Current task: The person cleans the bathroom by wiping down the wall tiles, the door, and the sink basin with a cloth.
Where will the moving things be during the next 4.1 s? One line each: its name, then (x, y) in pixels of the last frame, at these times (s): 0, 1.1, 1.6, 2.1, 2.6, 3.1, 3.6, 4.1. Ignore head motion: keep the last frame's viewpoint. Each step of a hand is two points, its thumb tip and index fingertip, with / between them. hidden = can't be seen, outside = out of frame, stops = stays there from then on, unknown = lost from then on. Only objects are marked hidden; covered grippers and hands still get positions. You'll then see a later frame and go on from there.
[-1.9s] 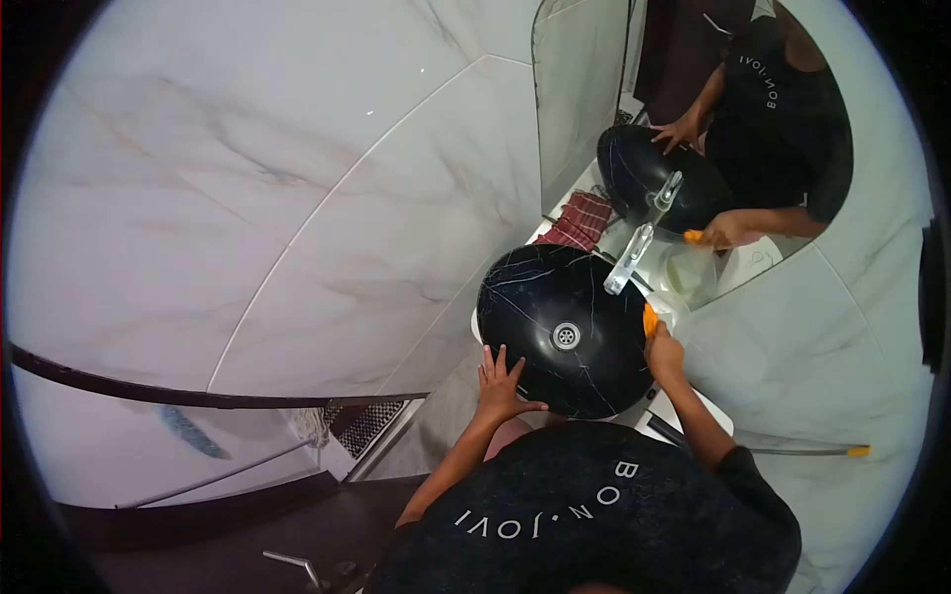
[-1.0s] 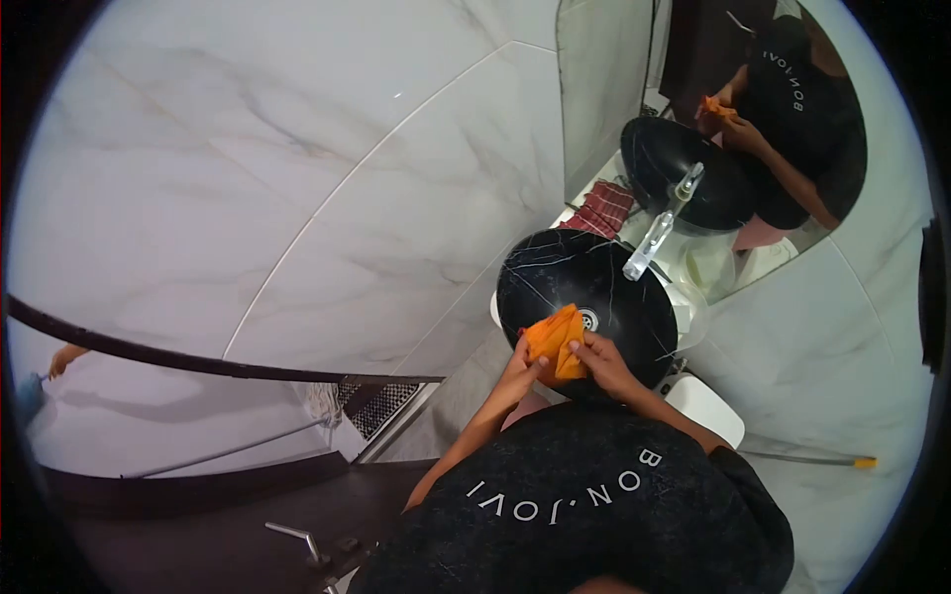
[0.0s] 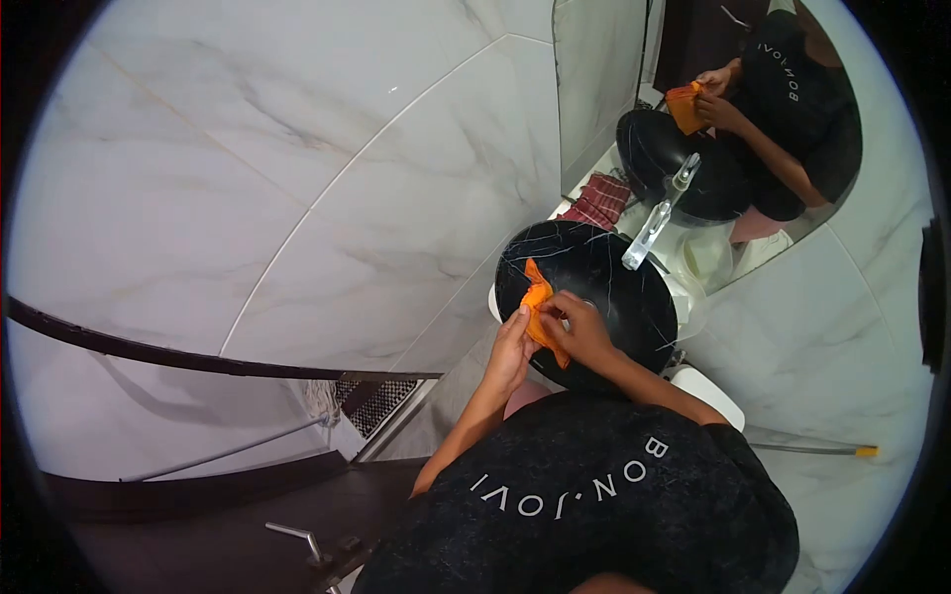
orange cloth: (538, 304) (532, 323) (573, 341) (525, 316) (360, 17) (122, 28) (513, 147) outside
left hand: (523, 307)/(543, 300) (469, 320)/(486, 315) (577, 342)/(589, 347) (509, 300)/(530, 305) (229, 345)/(216, 321) (228, 325)/(205, 318) (219, 340)/(197, 317) (227, 310)/(204, 300)
right hand: (542, 324)/(548, 306) (597, 303)/(598, 306) (579, 322)/(563, 306) (519, 287)/(498, 282) (369, 31)/(347, 30) unknown

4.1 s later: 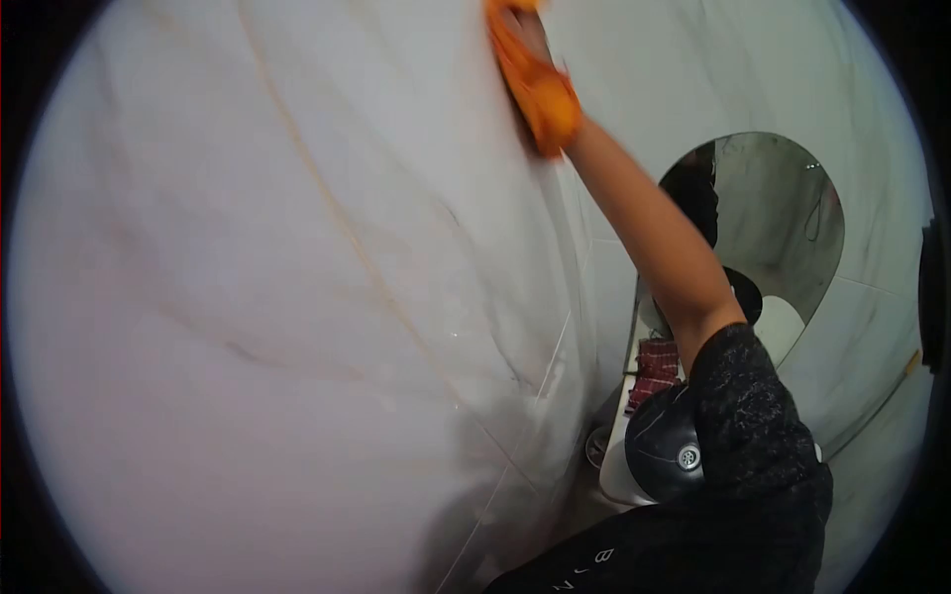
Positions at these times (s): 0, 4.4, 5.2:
left hand: (421, 592)/(384, 590) (540, 527)/(496, 541) (745, 401)/(738, 380)

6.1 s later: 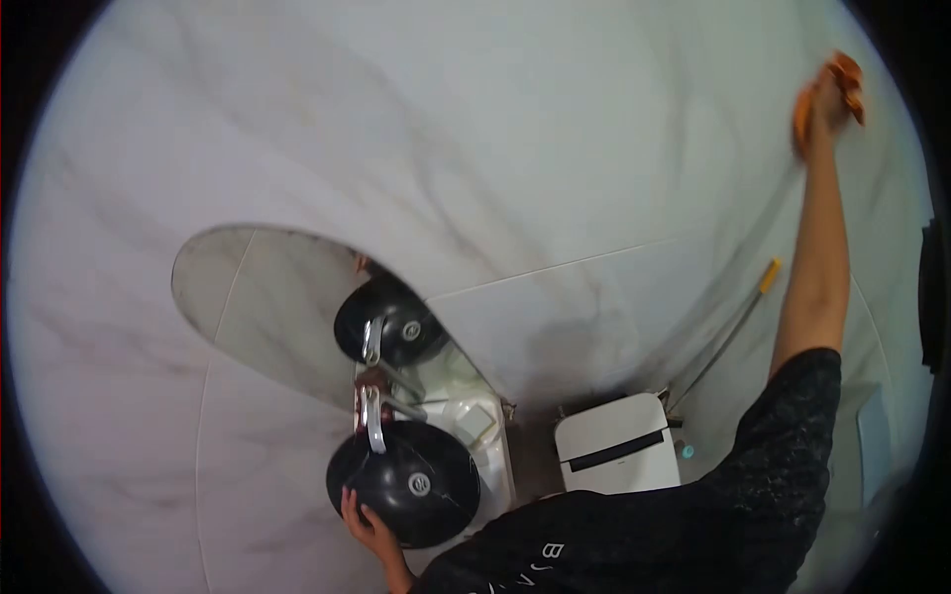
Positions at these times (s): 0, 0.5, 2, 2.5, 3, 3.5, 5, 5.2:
orange cloth: (829, 101) (792, 184) (392, 306) (274, 303) (345, 359) (395, 328) (319, 567) (315, 580)
left hand: (363, 504)/(353, 490) (366, 507)/(359, 493) (374, 531)/(368, 519) (377, 550)/(370, 540) (377, 584)/(370, 575) (379, 543)/(373, 533) (293, 579)/(295, 570) (289, 586)/(285, 579)
right hand: (818, 65)/(821, 74) (798, 155)/(796, 161) (400, 340)/(387, 325) (274, 337)/(254, 326) (339, 371)/(322, 366) (412, 344)/(393, 338) (336, 554)/(339, 552) (326, 567)/(329, 567)

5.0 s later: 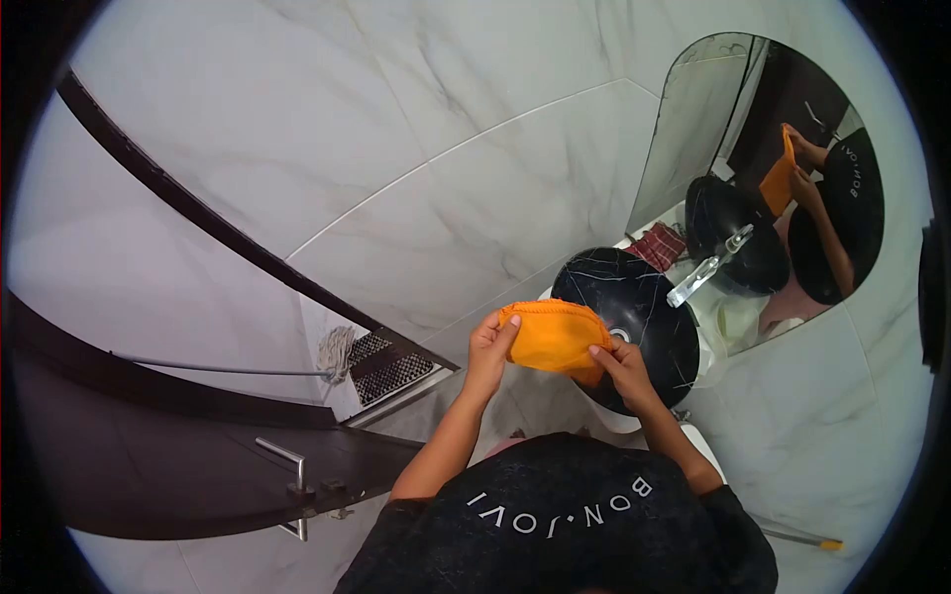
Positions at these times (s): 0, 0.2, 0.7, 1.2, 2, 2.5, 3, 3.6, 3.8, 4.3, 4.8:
orange cloth: (557, 337) (534, 341) (512, 381) (507, 401) (556, 400) (621, 307) (597, 360) stops
left hand: (516, 318)/(527, 311) (490, 315)/(492, 304) (508, 383)/(503, 377) (490, 402)/(487, 395) (512, 381)/(517, 381) (562, 307)/(561, 298) (552, 357)/(545, 345) (553, 359)/(554, 361) (556, 361)/(555, 363) (553, 357)/(548, 358) (567, 362)/(565, 356)
right hand: (594, 348)/(584, 343) (573, 348)/(564, 346) (513, 393)/(514, 384) (514, 400)/(510, 394) (610, 381)/(609, 370) (682, 350)/(694, 327) (650, 374)/(650, 361) (595, 379)/(599, 367) (597, 379)/(600, 367) (598, 377)/(602, 368) (620, 372)/(621, 361)

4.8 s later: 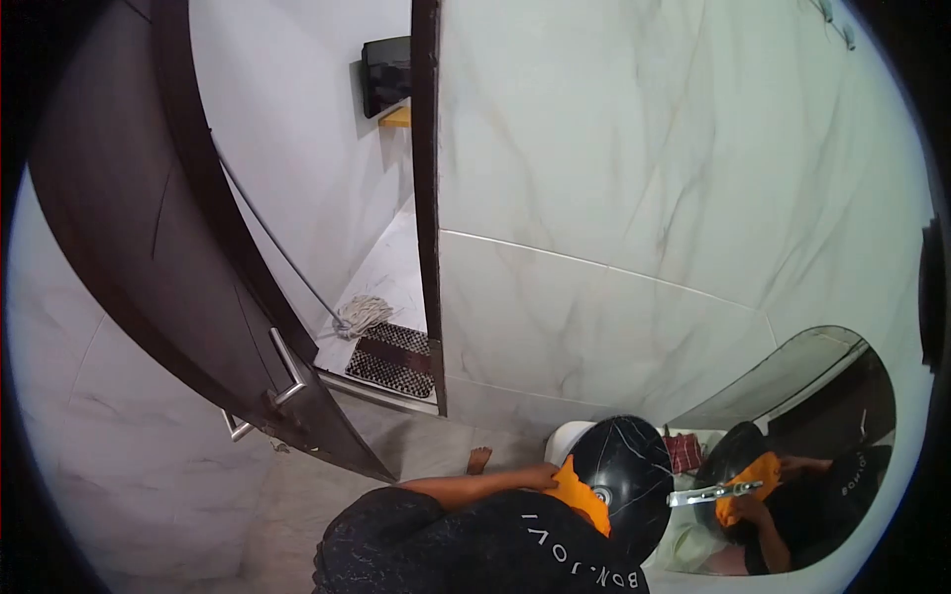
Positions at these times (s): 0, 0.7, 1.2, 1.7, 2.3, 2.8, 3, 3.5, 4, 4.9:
orange cloth: (580, 496) (623, 536) (549, 500) (551, 476) (571, 531) (618, 507) (626, 488) (600, 481) (484, 412) (176, 262)
dark brown wooden door: (171, 260) (171, 260) (171, 260) (171, 260) (171, 260) (171, 260) (171, 260) (171, 260) (171, 260) (88, 337)
left hand: (559, 487)/(559, 481) (526, 498)/(517, 503) (456, 495)/(451, 501) (434, 494)/(432, 498) (450, 498)/(450, 503) (511, 440)/(509, 447) (531, 437)/(529, 444) (534, 425)/(533, 430) (404, 439)/(407, 445) (249, 423)/(218, 417)
right hand: (583, 523)/(589, 515) (602, 538)/(620, 524) (546, 510)/(563, 494) (553, 497)/(560, 492) (550, 534)/(570, 529) (598, 505)/(623, 492) (610, 483)/(634, 473) (584, 465)/(598, 458) (510, 398)/(497, 400) (207, 289)/(189, 282)

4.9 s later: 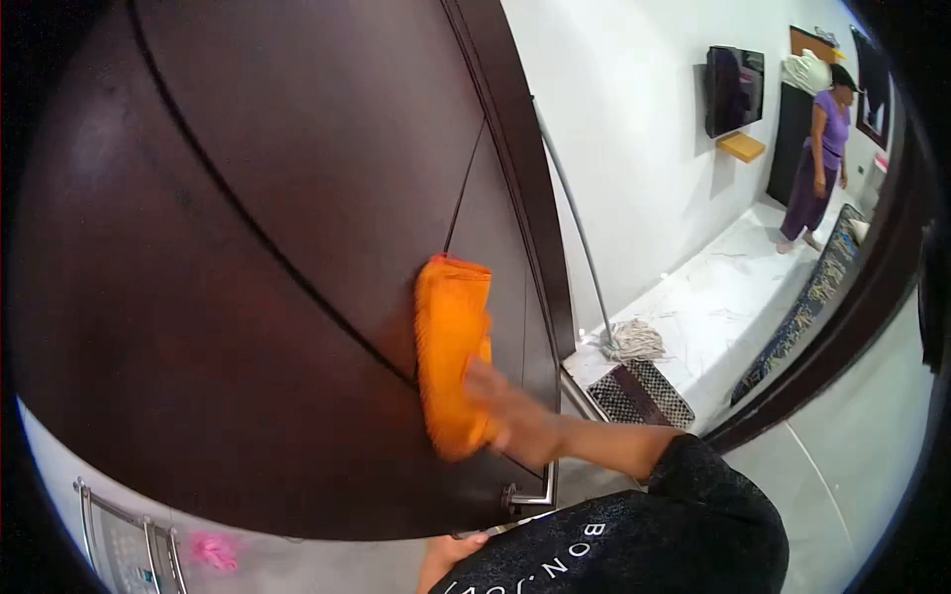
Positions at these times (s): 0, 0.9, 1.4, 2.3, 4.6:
orange cloth: (453, 353) (444, 285) (328, 308) (414, 244) (617, 514)
dark brown wooden door: (312, 282) (305, 311) (296, 280) (316, 280) (407, 282)
left hand: (465, 528)/(433, 484) (430, 500)/(401, 484) (382, 483)/(351, 463) (318, 446)/(294, 420) (276, 425)/(271, 419)
right hand: (491, 425)/(466, 391) (447, 325)/(433, 312) (327, 361)/(312, 320) (399, 248)/(415, 222) (625, 501)/(610, 501)

